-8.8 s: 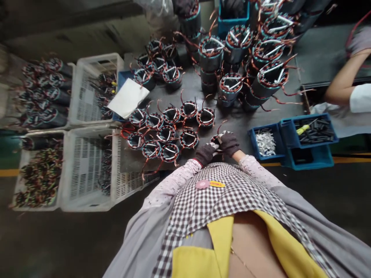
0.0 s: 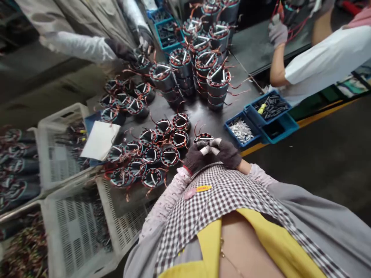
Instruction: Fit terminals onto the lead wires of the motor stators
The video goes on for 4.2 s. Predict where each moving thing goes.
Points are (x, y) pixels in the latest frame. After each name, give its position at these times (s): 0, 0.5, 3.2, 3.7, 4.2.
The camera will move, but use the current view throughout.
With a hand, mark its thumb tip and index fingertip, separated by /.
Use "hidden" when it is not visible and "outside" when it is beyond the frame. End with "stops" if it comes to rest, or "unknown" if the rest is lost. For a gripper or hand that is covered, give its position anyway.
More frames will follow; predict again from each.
left hand: (215, 148)/(209, 147) (205, 141)/(198, 142) (210, 144)/(207, 142) stops
right hand: (209, 150)/(210, 148) (233, 141)/(233, 139) (217, 146)/(216, 148) (213, 149)/(214, 148) (218, 154)/(219, 151)

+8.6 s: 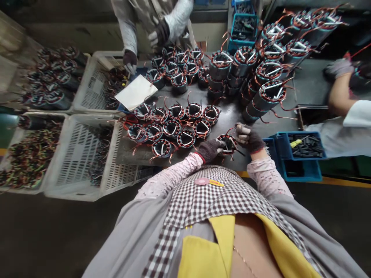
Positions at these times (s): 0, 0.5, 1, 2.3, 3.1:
motor stator with red lead wires: (227, 145) (228, 146) (224, 147) (220, 146) (219, 146)
left hand: (221, 150)/(224, 146) (229, 143)/(224, 139) (221, 122)/(224, 125) (220, 128)/(218, 131) (218, 141)/(217, 144)
right hand: (232, 127)/(235, 130) (234, 136)/(234, 134) (233, 138)/(230, 139) (227, 143)/(227, 139) (225, 142)/(226, 139)

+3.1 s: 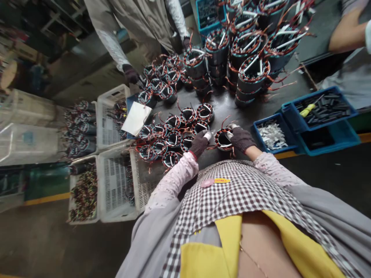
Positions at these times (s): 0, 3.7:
motor stator with red lead wires: (224, 140) (206, 150)
left hand: (217, 137)/(217, 140) (231, 147)/(227, 145)

